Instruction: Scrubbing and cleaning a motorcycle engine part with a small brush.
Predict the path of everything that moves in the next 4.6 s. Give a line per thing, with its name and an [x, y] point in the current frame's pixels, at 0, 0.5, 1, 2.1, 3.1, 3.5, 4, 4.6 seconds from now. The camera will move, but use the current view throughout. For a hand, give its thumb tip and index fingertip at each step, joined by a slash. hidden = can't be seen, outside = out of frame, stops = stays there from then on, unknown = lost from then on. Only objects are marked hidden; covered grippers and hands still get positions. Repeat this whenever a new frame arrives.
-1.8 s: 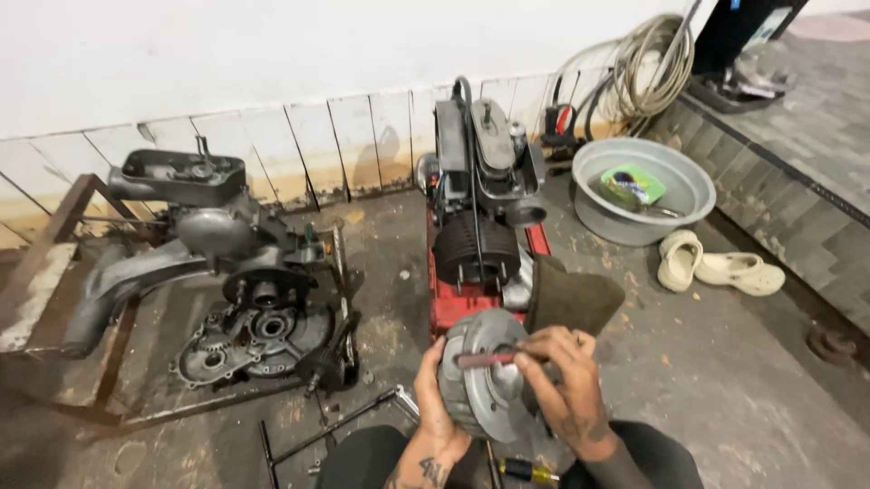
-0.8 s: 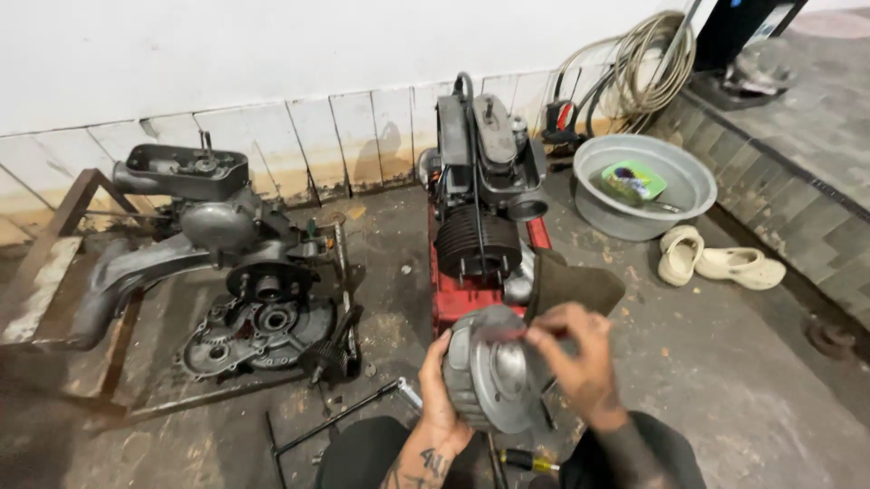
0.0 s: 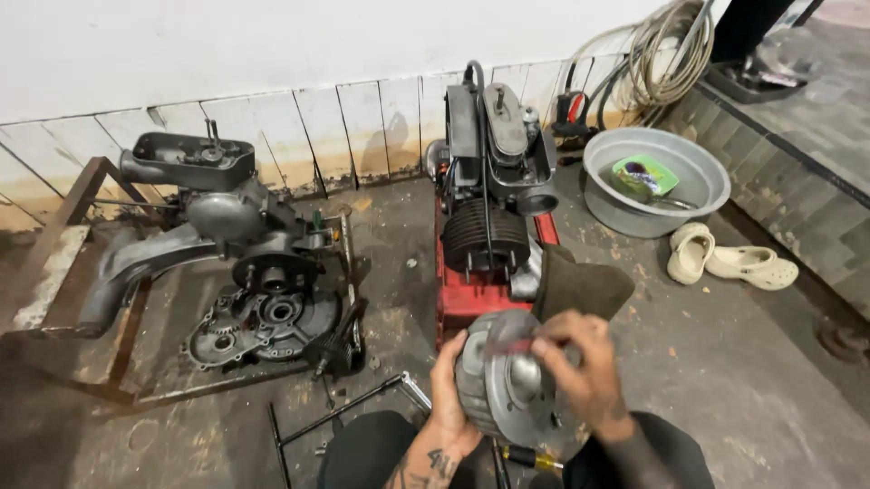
round silver finned cylinder head: [506, 376] [499, 371] [497, 380] [499, 373] [501, 373] [499, 369] [455, 332] [534, 342]
small red-handled brush: [530, 345] [538, 324] [516, 359] [543, 318] [547, 319] [592, 293] [514, 373] [582, 372]
left hand: [458, 339]/[498, 334] [451, 337]/[483, 330] [451, 340]/[495, 328] [449, 339]/[483, 330] [452, 337]/[483, 330] [447, 337]/[482, 323] [387, 336]/[421, 303] [469, 334]/[511, 316]
right hand: [537, 349]/[539, 342] [544, 340]/[545, 338] [536, 355]/[537, 350] [552, 333]/[556, 331] [551, 331]/[554, 333] [591, 301]/[585, 302] [514, 367]/[495, 349] [579, 344]/[560, 340]

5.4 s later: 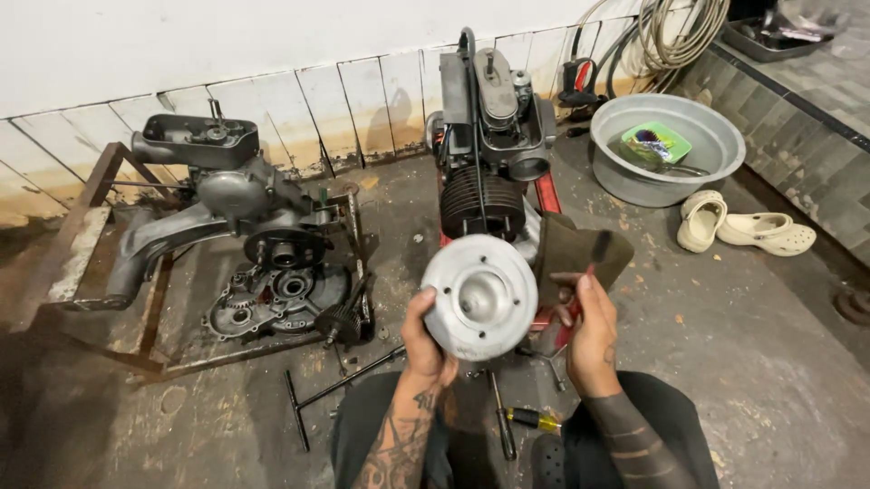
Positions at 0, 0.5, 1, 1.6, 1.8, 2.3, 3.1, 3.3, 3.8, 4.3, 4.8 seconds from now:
round silver finned cylinder head: [478, 297] [434, 272] [439, 270] [443, 269] [439, 271] [439, 272] [442, 274] [453, 271] [444, 272] stops
small red-handled brush: [587, 278] [545, 283] [522, 302] [496, 320] [504, 308] [490, 319] [526, 289] [523, 307] [515, 307] [501, 323] [535, 286]
left hand: [428, 280]/[457, 270] [374, 279]/[397, 259] [375, 287]/[405, 255] [384, 291]/[413, 260] [385, 294]/[415, 259] [381, 296]/[408, 262] [376, 289]/[409, 256] [385, 283]/[417, 253] [381, 282]/[411, 253] [384, 280]/[416, 252] [378, 282]/[414, 255]
right hand: [584, 278]/[555, 275] [546, 297]/[546, 290] [524, 311]/[531, 306] [497, 327]/[506, 317] [505, 320]/[513, 314] [495, 324]/[507, 314] [522, 304]/[531, 292] [528, 314]/[539, 305] [520, 311]/[531, 303] [508, 324]/[518, 313] [536, 302]/[543, 294]

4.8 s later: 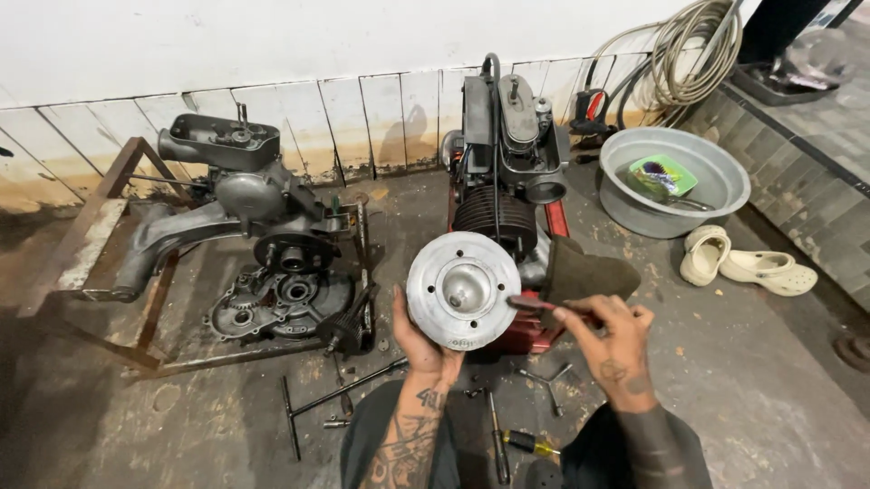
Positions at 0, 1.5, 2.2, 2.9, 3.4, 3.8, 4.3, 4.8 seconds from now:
round silver finned cylinder head: [464, 291] [458, 296] [460, 297] [498, 327] [509, 318] [530, 315] [519, 302] [503, 301]
small red-handled brush: [551, 308] [490, 355] [510, 340] [560, 296] [554, 323] [566, 320] [550, 348] [533, 366]
left hand: [397, 292]/[432, 268] [388, 296]/[428, 272] [393, 292]/[432, 269] [441, 290]/[485, 291] [447, 295]/[494, 295] [496, 355]/[499, 295] [463, 306]/[479, 277] [450, 314]/[485, 291]
right hand: [552, 324]/[558, 317] [501, 354]/[517, 342] [519, 342]/[530, 335] [557, 300]/[530, 294] [556, 299]/[527, 295] [578, 294]/[539, 293] [572, 316]/[539, 300] [542, 331]/[516, 319]

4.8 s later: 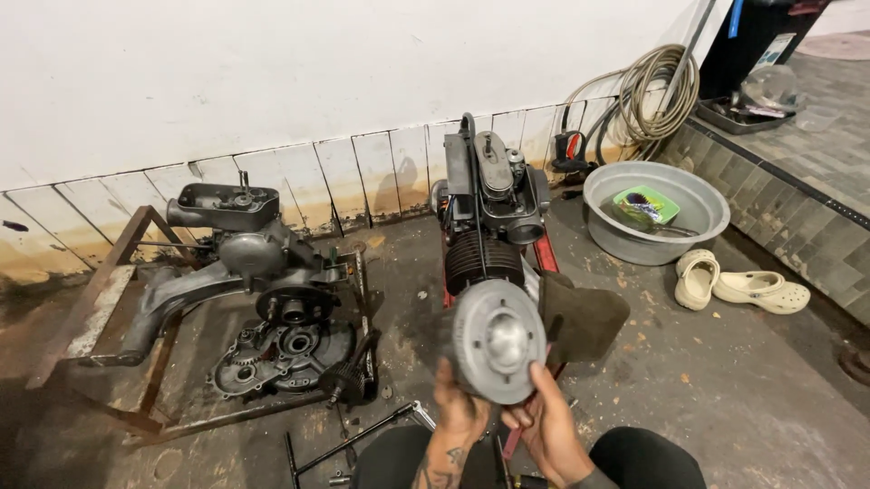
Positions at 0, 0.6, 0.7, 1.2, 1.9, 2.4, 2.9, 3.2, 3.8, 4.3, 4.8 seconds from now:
round silver finned cylinder head: [495, 341] [468, 344] [469, 343] [466, 341] [495, 364] [508, 371] [506, 370] [505, 372] [503, 365] [498, 361] [498, 360]
small red-handled brush: [530, 405] [521, 348] [523, 346] [532, 350] [523, 359] [557, 341] [521, 374] [521, 371] [546, 339] [509, 364] [551, 326]
left hand: [444, 357]/[477, 331] [402, 343]/[444, 313] [403, 343]/[443, 311] [403, 340]/[444, 314] [436, 347]/[479, 317] [454, 349]/[498, 330] [451, 350]/[495, 331] [450, 349]/[496, 330] [442, 348]/[487, 328] [435, 345]/[481, 319] [437, 346]/[476, 322]
right hand: [535, 368]/[509, 358] [531, 363]/[529, 351] [527, 367]/[522, 356] [539, 369]/[535, 361] [537, 371]/[534, 354] [555, 359]/[551, 343] [532, 378]/[527, 366] [534, 381]/[528, 363] [549, 357]/[545, 345] [525, 373]/[521, 360] [556, 344]/[553, 330]

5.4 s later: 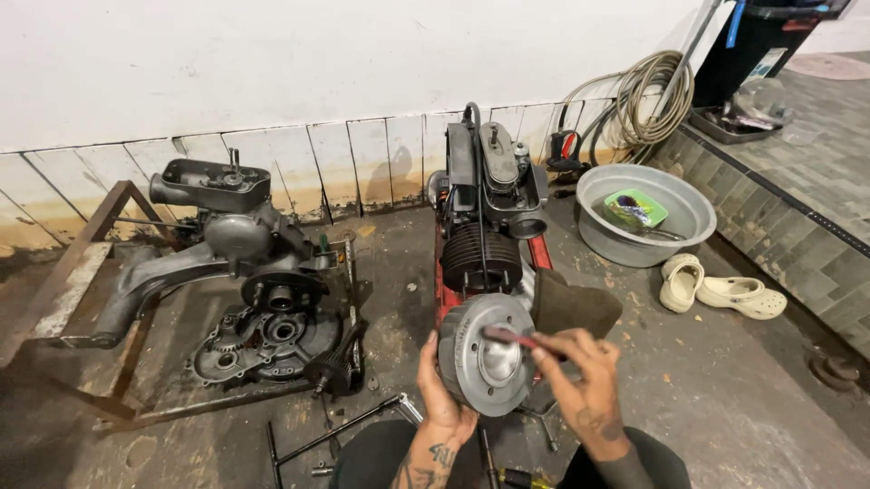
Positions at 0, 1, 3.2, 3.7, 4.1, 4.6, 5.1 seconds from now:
round silver finned cylinder head: [488, 355] [505, 373] [521, 347] [510, 355] [507, 358] [508, 366] [510, 377]
small red-handled brush: [526, 342] [551, 324] [535, 421] [533, 421] [535, 418] [568, 336] [571, 340]
left hand: [430, 338]/[466, 319] [448, 342]/[488, 332] unknown
right hand: [540, 356]/[540, 340] [556, 333]/[533, 328] [565, 341]/[526, 340] [555, 341]/[521, 342] [549, 340]/[520, 341] [546, 354]/[535, 331] [537, 366]/[542, 347]

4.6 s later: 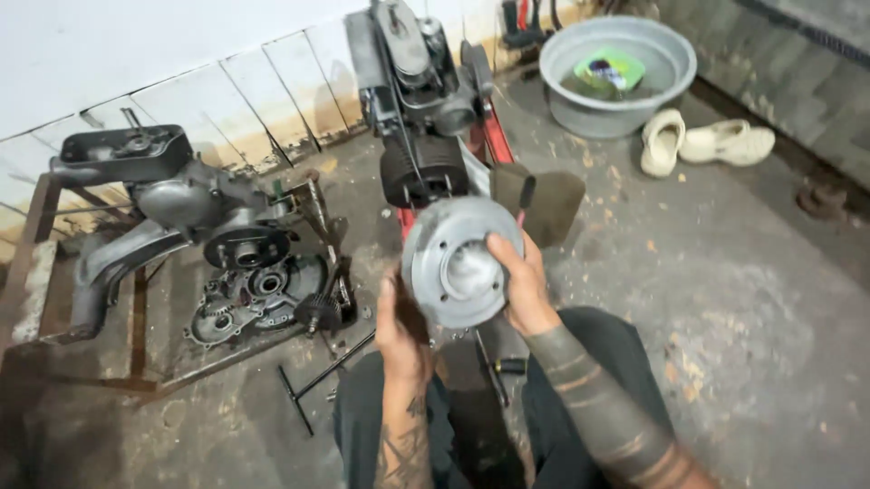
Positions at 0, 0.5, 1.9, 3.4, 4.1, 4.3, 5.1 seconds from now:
round silver finned cylinder head: [462, 264] [464, 274] [408, 288] stops
small red-handled brush: [521, 221] [523, 224] [442, 239] [408, 280] [408, 280] [436, 251] [412, 279]
left hand: [385, 283]/[415, 249] [394, 283]/[421, 246] [373, 294]/[383, 263] stops
right hand: [496, 244]/[489, 223] [488, 258]/[496, 238] [451, 257]/[453, 246] [416, 295]/[414, 280] [421, 297]/[419, 284] [437, 267]/[437, 257] [424, 296]/[421, 285]

